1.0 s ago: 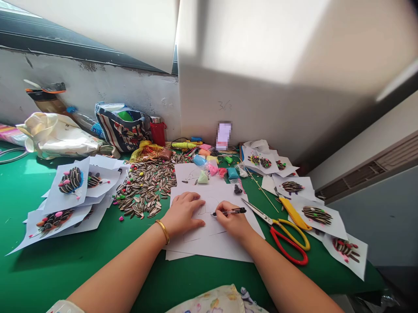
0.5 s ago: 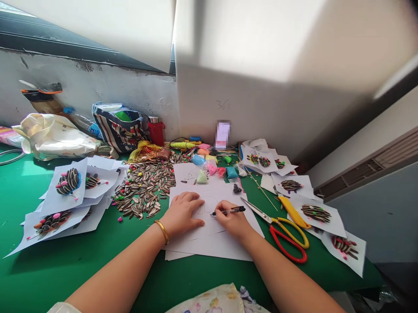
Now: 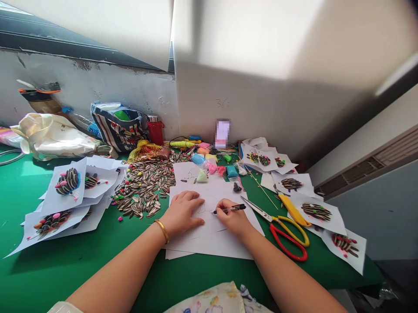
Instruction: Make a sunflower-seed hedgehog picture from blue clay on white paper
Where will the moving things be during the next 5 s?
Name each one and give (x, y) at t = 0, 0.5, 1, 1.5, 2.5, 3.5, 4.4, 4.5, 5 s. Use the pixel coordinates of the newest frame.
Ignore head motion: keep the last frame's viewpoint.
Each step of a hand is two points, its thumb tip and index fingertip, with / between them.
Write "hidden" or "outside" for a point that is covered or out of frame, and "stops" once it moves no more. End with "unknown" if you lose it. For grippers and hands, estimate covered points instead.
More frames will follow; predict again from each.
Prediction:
left hand: (203, 223)/(206, 202) (203, 223)/(206, 202) (203, 223)/(206, 202) (203, 223)/(206, 202) (203, 223)/(206, 202) (202, 223)/(206, 202) (207, 225)/(209, 194) stops
right hand: (219, 210)/(217, 212) (222, 207)/(220, 210) (223, 206)/(221, 209) (223, 206)/(221, 209) (224, 205)/(223, 208) (226, 203)/(225, 207) (218, 207)/(214, 208) stops

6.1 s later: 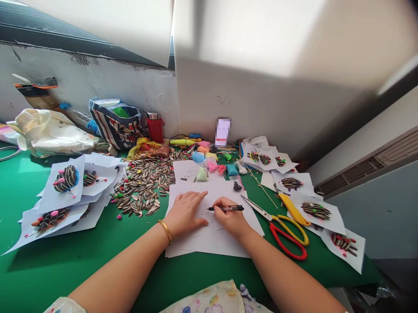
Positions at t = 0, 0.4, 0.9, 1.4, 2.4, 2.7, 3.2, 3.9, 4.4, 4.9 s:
black marker pen: (226, 209) (222, 212) (223, 210) (235, 199) (222, 202) stops
right hand: (216, 208)/(213, 209) (214, 211)/(211, 214) (215, 210)/(212, 213) (224, 195)/(221, 192) (213, 201)/(209, 202) stops

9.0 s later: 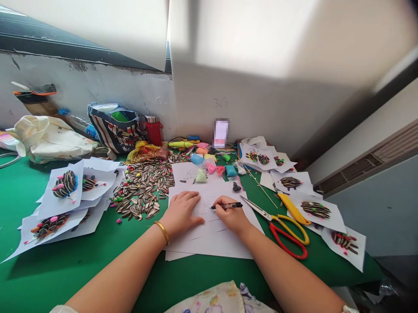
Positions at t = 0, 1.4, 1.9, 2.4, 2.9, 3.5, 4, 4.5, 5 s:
right hand: (218, 207)/(213, 208) (221, 207)/(217, 210) (222, 207)/(218, 209) (221, 205)/(218, 207) (221, 203)/(217, 204) (219, 201)/(215, 202) (218, 200)/(214, 201) stops

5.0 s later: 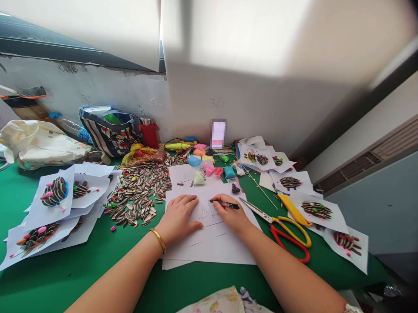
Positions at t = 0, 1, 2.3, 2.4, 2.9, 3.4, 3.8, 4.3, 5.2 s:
black marker pen: (224, 203) (227, 204) (229, 206) stops
right hand: (216, 203)/(212, 202) (218, 202)/(214, 203) (221, 207)/(217, 209) (221, 207)/(218, 209) (222, 210)/(219, 211) (224, 209)/(220, 211) (224, 207)/(220, 210) (223, 206)/(219, 209) (222, 204)/(218, 206)

